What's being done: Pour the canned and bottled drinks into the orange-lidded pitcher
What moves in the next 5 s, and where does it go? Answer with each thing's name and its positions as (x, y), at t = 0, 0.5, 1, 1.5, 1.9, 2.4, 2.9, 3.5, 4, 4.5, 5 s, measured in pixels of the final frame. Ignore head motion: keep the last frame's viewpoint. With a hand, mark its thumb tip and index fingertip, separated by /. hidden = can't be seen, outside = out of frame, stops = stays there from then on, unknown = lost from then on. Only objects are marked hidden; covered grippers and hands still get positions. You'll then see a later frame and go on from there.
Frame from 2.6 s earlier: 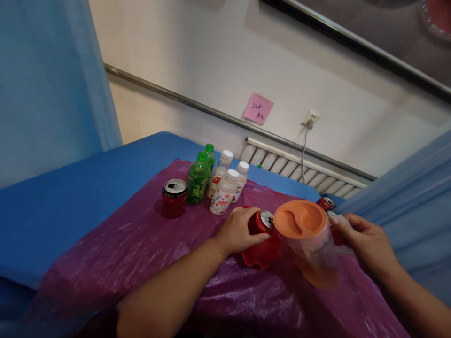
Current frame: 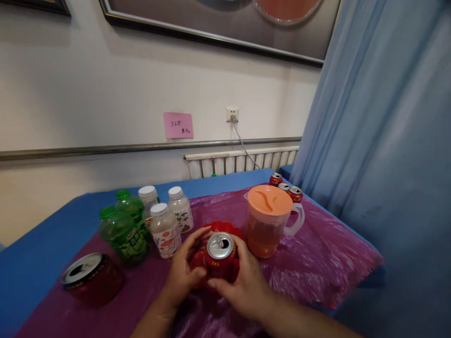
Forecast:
red can with silver top: (221, 256) (354, 221) (323, 213) (306, 208) (310, 215) stops
dark red can with black rim: (93, 279) (93, 279) (93, 279) (93, 279) (93, 279) (93, 279) (93, 279) (93, 279) (91, 290) (90, 290) (86, 292)
left hand: (206, 269)/(208, 230) (206, 239)/(203, 227) (202, 235)/(198, 226) (203, 237)/(200, 230) (203, 239)/(202, 232) (201, 246)/(204, 238) (167, 235)/(166, 232) (84, 284)/(53, 277) (112, 283)/(78, 280) (116, 283)/(90, 283) (114, 285)/(91, 287)
right hand: (210, 285)/(224, 237) (333, 231)/(358, 220) unknown

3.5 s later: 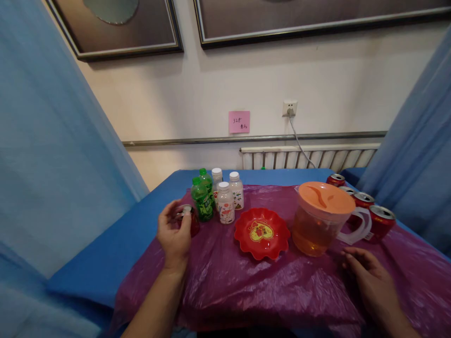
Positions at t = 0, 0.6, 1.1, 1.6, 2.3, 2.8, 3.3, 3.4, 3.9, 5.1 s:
clear pitcher with orange lid: (319, 219) (319, 219) (319, 219) (319, 219) (319, 219) (319, 219) (319, 219) (319, 219) (318, 214) (305, 219)
dark red can with black rim: (187, 220) (187, 218) (186, 218) (185, 217) (180, 214) (173, 214) (237, 196) (242, 198) (250, 208) (260, 214)
left hand: (188, 210)/(176, 202) (196, 219)/(180, 211) (197, 220)/(185, 215) (196, 220)/(186, 217) (192, 216)/(179, 218) (185, 216)/(175, 217) (246, 204)/(236, 196) (251, 205)/(240, 195) (255, 215)/(242, 198) (261, 226)/(254, 205)
right hand: (342, 254)/(345, 251) (341, 255)/(345, 252) (339, 256)/(342, 252) (341, 255)/(342, 253) (344, 255)/(339, 251) (345, 256)/(341, 253) (364, 256)/(364, 252) (365, 248)/(368, 244) (361, 214)/(351, 217) (330, 197)/(339, 207)

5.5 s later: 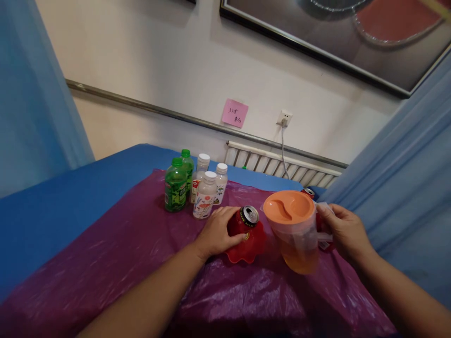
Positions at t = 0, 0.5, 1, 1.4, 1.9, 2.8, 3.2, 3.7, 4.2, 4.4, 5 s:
left hand: (245, 236)/(244, 212) (246, 243)/(246, 215) (245, 245)/(247, 217) (245, 246)/(248, 218) stops
right hand: (316, 206)/(322, 221) (308, 206)/(318, 220) (307, 205)/(318, 218) (305, 204)/(316, 218) (304, 203)/(317, 217) (304, 203)/(316, 217) (303, 202)/(317, 217) (304, 203)/(316, 215) stops

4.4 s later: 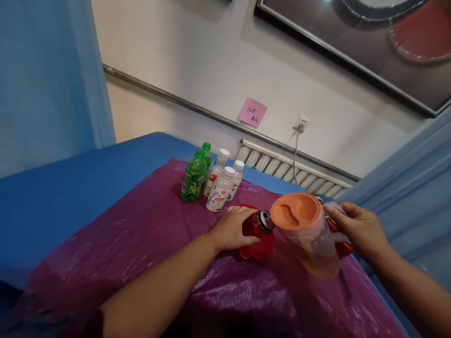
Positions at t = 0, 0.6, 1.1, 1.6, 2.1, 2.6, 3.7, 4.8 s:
left hand: (258, 244)/(262, 216) (258, 244)/(262, 216) (258, 244)/(262, 217) (258, 244)/(262, 217) (258, 245)/(261, 217) (259, 245)/(262, 217) (259, 245)/(261, 217) (257, 227)/(252, 201)

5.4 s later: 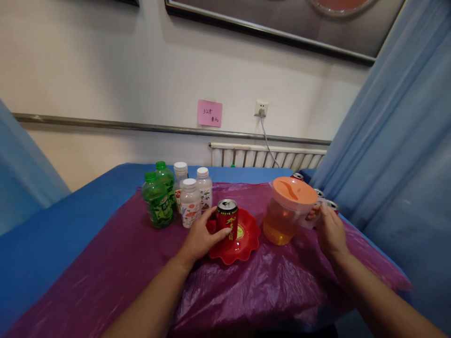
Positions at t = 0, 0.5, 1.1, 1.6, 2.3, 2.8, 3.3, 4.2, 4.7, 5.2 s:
dark red can with black rim: (227, 220) (233, 223) (239, 232) (285, 254) (346, 230) (342, 227) (344, 232) stops
green plastic bottle: (158, 201) (158, 201) (158, 201) (158, 201) (158, 201) (158, 201) (158, 201) (158, 201) (154, 201) (145, 201)
left hand: (230, 229)/(221, 208) (234, 233)/(227, 209) (238, 244)/(236, 214) (235, 235)/(231, 209) (221, 214)/(216, 203) (220, 217)/(217, 205) (220, 218)/(219, 208) (166, 207)/(128, 203) (169, 206)/(146, 202) (165, 202)/(145, 200)
right hand: (324, 205)/(316, 210) (263, 249)/(264, 231) (232, 250)/(249, 216) (274, 268)/(289, 234) (340, 226)/(354, 218) (333, 223)/(347, 213) (346, 235)/(357, 230) (293, 251)/(292, 249) (292, 250)/(290, 248) (286, 266)/(285, 266)

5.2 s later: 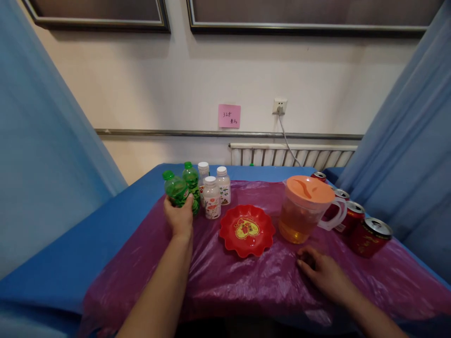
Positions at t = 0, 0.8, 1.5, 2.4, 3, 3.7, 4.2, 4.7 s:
clear pitcher with orange lid: (303, 209) (303, 209) (298, 204) (289, 201) (280, 201) (275, 201) (280, 201) (276, 200)
green plastic bottle: (177, 192) (222, 209) (236, 204) (244, 207) stops
left hand: (191, 194)/(176, 191) (231, 214)/(218, 198) (240, 204)/(234, 190) (244, 215)/(241, 197) (246, 219)/(243, 198) (247, 222)/(244, 199) stops
right hand: (298, 260)/(298, 261) (311, 282)/(306, 274) (334, 205)/(328, 211) (324, 181)/(323, 190) (312, 172)/(318, 187) (305, 169)/(324, 186) (308, 169)/(327, 186) (304, 169)/(327, 184)

